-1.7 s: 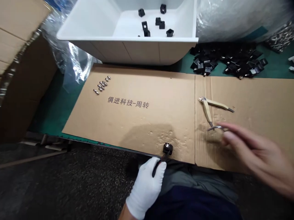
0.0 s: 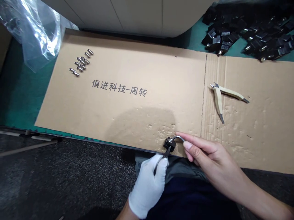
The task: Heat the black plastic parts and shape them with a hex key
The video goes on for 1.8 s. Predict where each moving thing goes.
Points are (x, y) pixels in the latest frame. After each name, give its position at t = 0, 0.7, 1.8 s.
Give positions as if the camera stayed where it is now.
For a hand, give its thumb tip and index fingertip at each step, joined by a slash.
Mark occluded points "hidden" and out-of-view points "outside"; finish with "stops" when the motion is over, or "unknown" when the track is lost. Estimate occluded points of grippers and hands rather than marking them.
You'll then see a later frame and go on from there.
right hand: (186, 143)/(175, 135) (183, 154)/(177, 138) (190, 146)/(177, 135)

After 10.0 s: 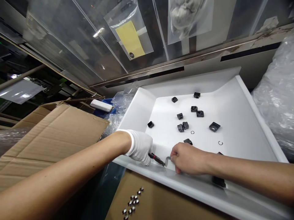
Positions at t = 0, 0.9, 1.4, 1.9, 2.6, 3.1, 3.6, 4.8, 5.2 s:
metal hex key: (169, 158) (170, 161) (179, 159) (178, 161) (179, 158) (182, 210) outside outside outside
red and black pliers: (156, 158) (154, 156) (162, 160) (163, 161) (167, 161) (119, 207) outside outside outside
small metal insert: (164, 166) (172, 167) (173, 166) (172, 167) (174, 165) (143, 204) outside outside outside
left hand: (148, 163)/(144, 160) (146, 163)/(142, 161) (153, 164)/(155, 162) (154, 164)/(151, 163) (159, 167)/(153, 164) outside outside outside outside
right hand: (175, 163)/(174, 169) (177, 162)/(177, 165) (188, 166)/(191, 174) (185, 169)/(189, 176) (187, 163)/(187, 170) unknown

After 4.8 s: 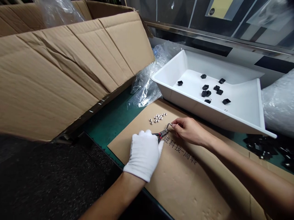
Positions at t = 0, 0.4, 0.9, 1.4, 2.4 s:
metal hex key: (170, 124) (167, 124) (158, 124) outside outside
red and black pliers: (160, 135) (158, 132) (148, 137) (204, 158) (266, 157)
left hand: (163, 141)/(154, 143) (158, 137)/(148, 139) (150, 143)/(142, 145) (202, 165)/(196, 163) (275, 166)/(250, 158)
right hand: (173, 126)/(172, 130) (168, 126)/(166, 127) (160, 126)/(159, 123) outside outside

